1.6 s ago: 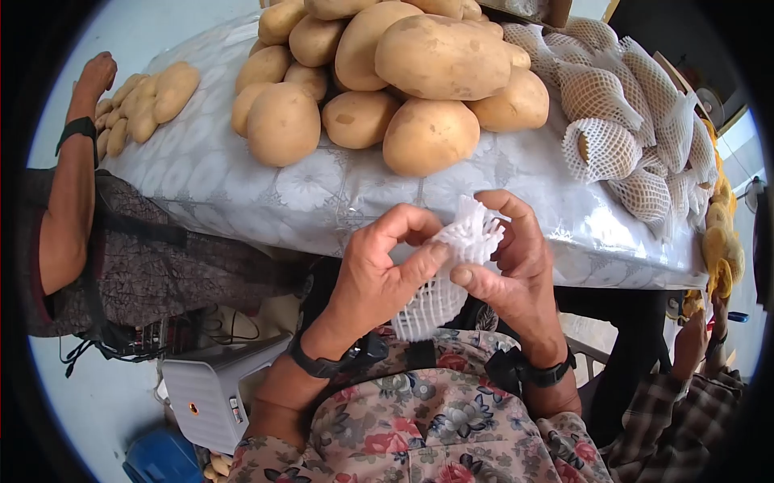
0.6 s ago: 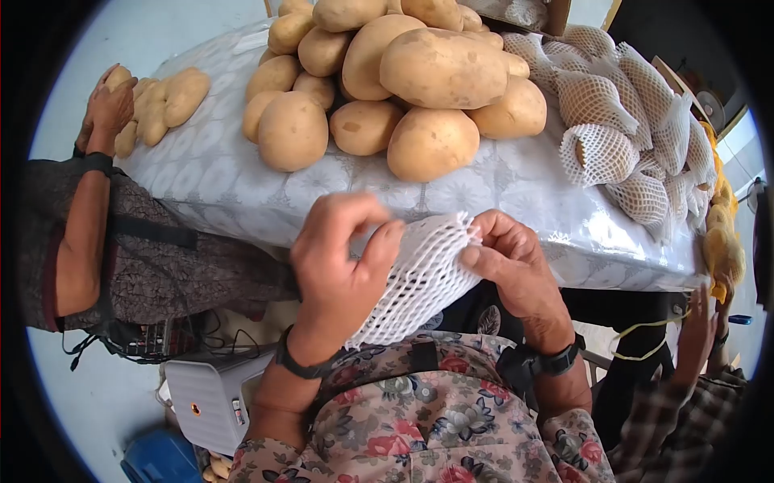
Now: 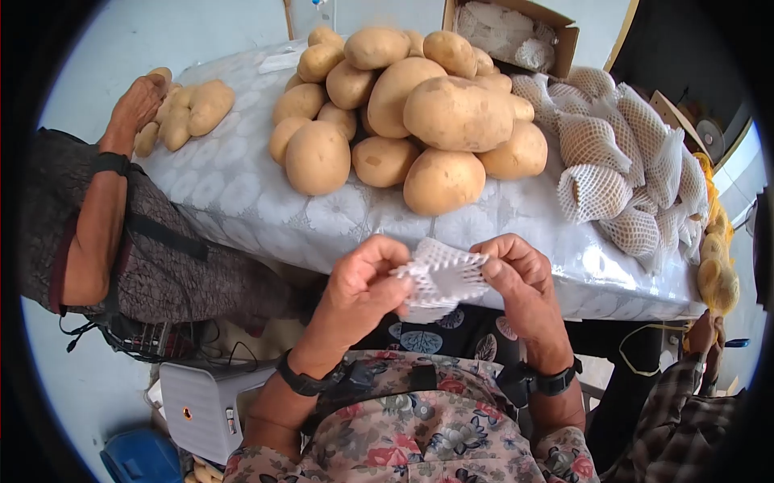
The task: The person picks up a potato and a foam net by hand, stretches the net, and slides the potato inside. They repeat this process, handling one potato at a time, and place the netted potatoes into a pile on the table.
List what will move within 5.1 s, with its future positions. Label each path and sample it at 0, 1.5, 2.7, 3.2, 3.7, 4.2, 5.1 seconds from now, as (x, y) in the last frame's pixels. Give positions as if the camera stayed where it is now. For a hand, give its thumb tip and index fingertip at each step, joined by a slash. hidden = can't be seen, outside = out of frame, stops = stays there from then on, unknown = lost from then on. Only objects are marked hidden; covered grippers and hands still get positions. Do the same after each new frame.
white foam net sleeve: (440, 278) (547, 211) (524, 119) (574, 155) (580, 172) (575, 186) (559, 151)
large oval potato: (458, 114) (676, 240) (532, 175) (535, 184) (559, 191) (562, 197) (549, 178)
left hand: (410, 275)/(412, 264) (530, 230)/(540, 214) (501, 206)/(509, 192) (511, 202)/(502, 182) (525, 227)/(514, 165) (519, 243)/(515, 176) (517, 232)/(508, 187)
right hand: (484, 264)/(477, 260) (721, 275)/(661, 172) (512, 203)/(557, 150) (572, 158)/(557, 144) (552, 196)/(551, 178) (541, 204)/(545, 185) (532, 221)/(538, 178)

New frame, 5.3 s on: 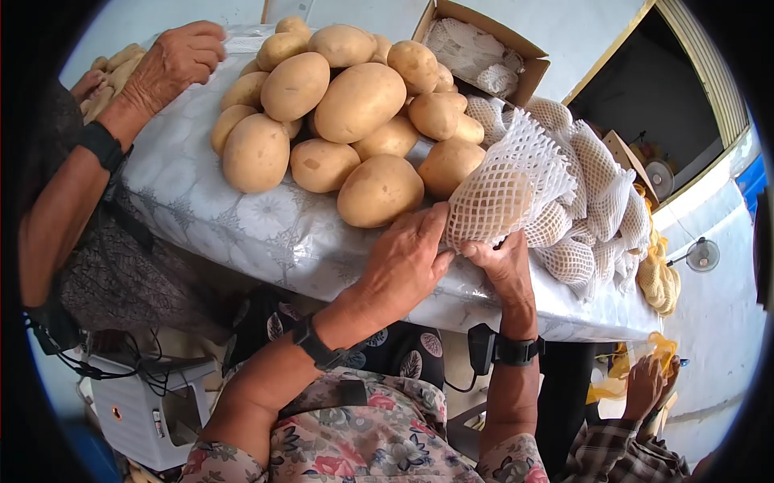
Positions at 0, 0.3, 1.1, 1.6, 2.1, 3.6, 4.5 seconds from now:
white foam net sleeve: (508, 184) (502, 187) (478, 188) (482, 194) (472, 190) (522, 226) (446, 242)
large oval potato: (492, 203) (491, 199) (476, 198) (478, 202) (474, 194) (522, 227) (444, 246)
left hand: (446, 255)/(447, 205) (467, 252)/(455, 181) (477, 251)/(445, 177) (473, 257)/(451, 181) (474, 262)/(450, 184) (470, 257)/(454, 213) (438, 313)/(421, 222)
right hand: (462, 249)/(471, 210) (459, 249)/(477, 200) (450, 269)/(488, 210) (484, 280)/(512, 204) (437, 233)/(512, 182) (574, 222)/(545, 195) (535, 286)/(556, 182)

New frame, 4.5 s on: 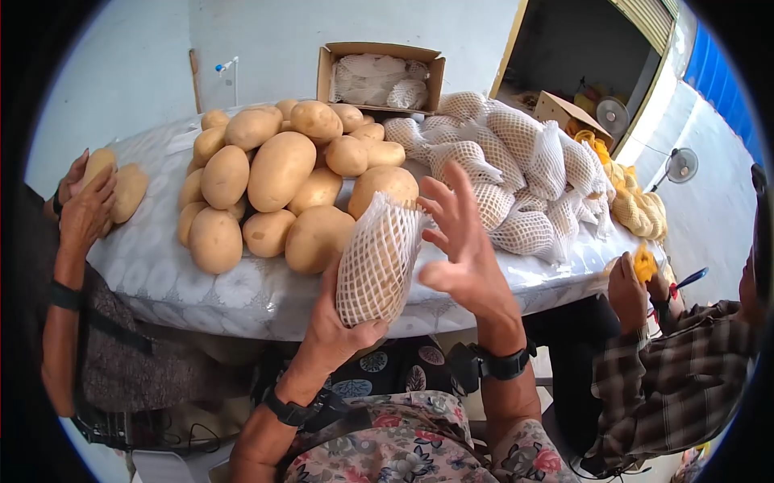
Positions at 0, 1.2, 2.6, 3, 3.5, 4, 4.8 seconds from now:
white foam net sleeve: (377, 262) (474, 212) (532, 108) stops
large oval potato: (376, 266) (475, 215) (532, 108) stops
left hand: (385, 323)/(352, 253) (404, 328)/(391, 264) (377, 296)/(380, 277) (379, 298)/(380, 280) (382, 297)/(380, 280) (381, 288)/(377, 273) (375, 305)/(381, 282)
right hand: (421, 273)/(449, 172) (497, 239)/(469, 204) (540, 118)/(551, 103) (566, 101)/(571, 93) (478, 202)/(472, 189) (454, 150)/(450, 147) (385, 103)/(394, 93)

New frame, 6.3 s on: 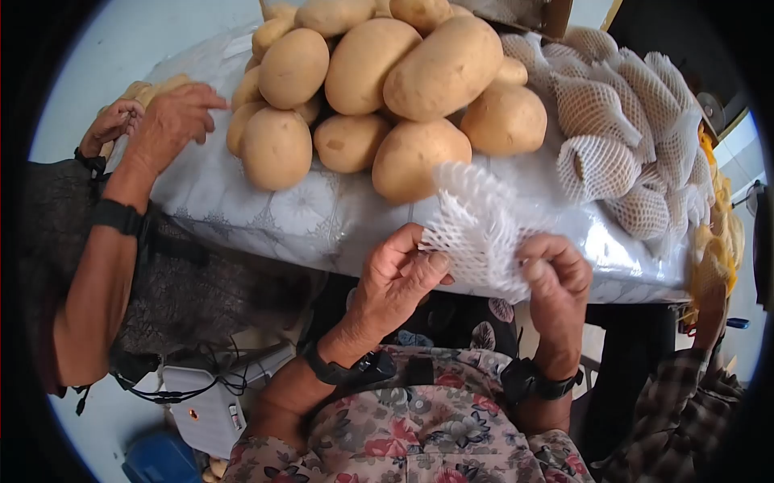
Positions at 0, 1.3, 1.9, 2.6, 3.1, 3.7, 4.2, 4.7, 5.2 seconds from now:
white foam net sleeve: (480, 232) (481, 245) (482, 269) (456, 267) (472, 260) (418, 189) (409, 217) (413, 198) (457, 181)
large long potato: (444, 69) (444, 69) (444, 69) (444, 69) (444, 69) (444, 69) (443, 78) (554, 45) (577, 214)
left hand: (446, 259)/(452, 239) (401, 262)/(397, 243) (434, 300)/(437, 234) (455, 276)/(457, 256) (404, 265)/(452, 232) (362, 192)/(388, 164) (343, 214)/(375, 203) (355, 209)/(386, 185) (390, 193)/(404, 153)
right hand: (527, 268)/(521, 254) (550, 314)/(530, 266) (531, 269)/(538, 264) (496, 272)/(482, 256) (532, 276)/(525, 262) (530, 230)/(518, 218) (480, 84)/(425, 31) (534, 86)/(559, 26) (564, 272)/(583, 178)

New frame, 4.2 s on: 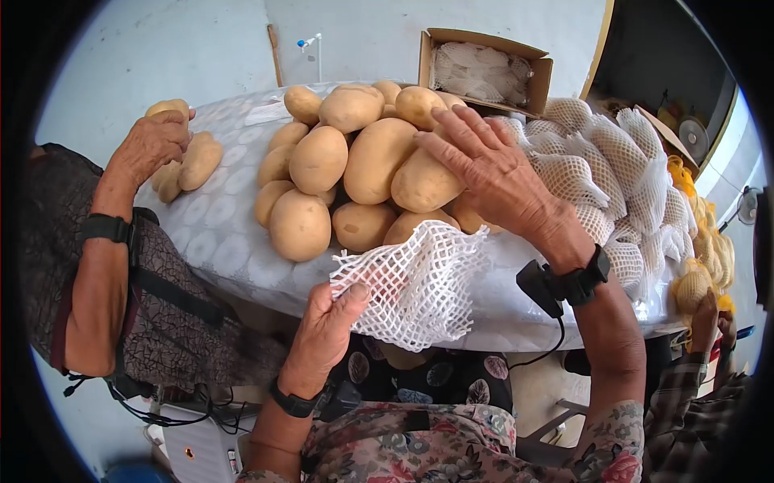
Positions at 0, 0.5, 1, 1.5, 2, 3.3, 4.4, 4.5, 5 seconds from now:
white foam net sleeve: (411, 285) (415, 270) (448, 256) (479, 237) (500, 241) (502, 258) (484, 217) (482, 216) (496, 238)
large long potato: (438, 171) (523, 138) (549, 274) (550, 333) (504, 329) (523, 331) (489, 252) (487, 251) (489, 242)
left hand: (360, 281)/(384, 274) (371, 277)/(394, 260) (399, 266)/(408, 235) (442, 263)/(464, 242) (487, 340)/(497, 280) (484, 334)/(497, 322) (491, 290)/(458, 227) (490, 291)/(455, 228) (500, 298)/(453, 228)
right hand: (467, 175)/(425, 134) (507, 176)/(528, 119) (539, 321)/(552, 244) (555, 390)/(535, 296) (500, 379)/(503, 294) (533, 342)/(522, 290) (544, 237)/(539, 225) (533, 250)/(532, 244) (505, 290)/(515, 264)

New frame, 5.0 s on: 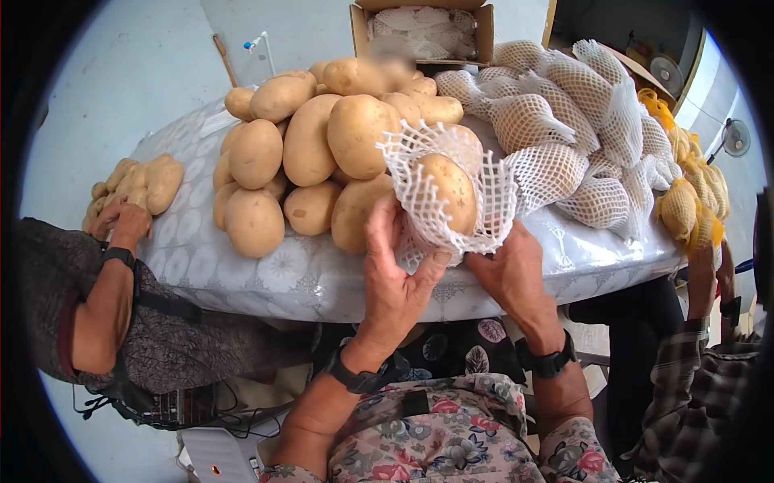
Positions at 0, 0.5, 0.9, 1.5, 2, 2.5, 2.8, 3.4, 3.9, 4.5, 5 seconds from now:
white foam net sleeve: (447, 193) (440, 193) (485, 182) (437, 206) (440, 211) (448, 213) (433, 201) (359, 221) (371, 219) (475, 195) (485, 202)
large long potato: (443, 199) (448, 198) (494, 181) (444, 218) (447, 219) (452, 220) (436, 213) (360, 225) (369, 226) (474, 209) (482, 212)
left hand: (458, 256)/(394, 191) (461, 258)/(406, 198) (450, 275)/(434, 222) (464, 277)/(414, 194) (458, 278)/(403, 186) (468, 277)/(412, 193) (461, 278)/(420, 197) (350, 270)/(375, 211) (350, 266)/(386, 212) (476, 262)/(422, 188) (467, 264)/(438, 193)
right hand: (474, 247)/(479, 217) (434, 278)/(480, 149) (478, 214)/(523, 133) (433, 253)/(446, 135) (473, 130)/(469, 123) (480, 151)/(487, 141) (511, 187)/(485, 143) (456, 266)/(464, 219) (436, 289)/(433, 274) (465, 215)/(468, 175) (483, 213)/(482, 180)

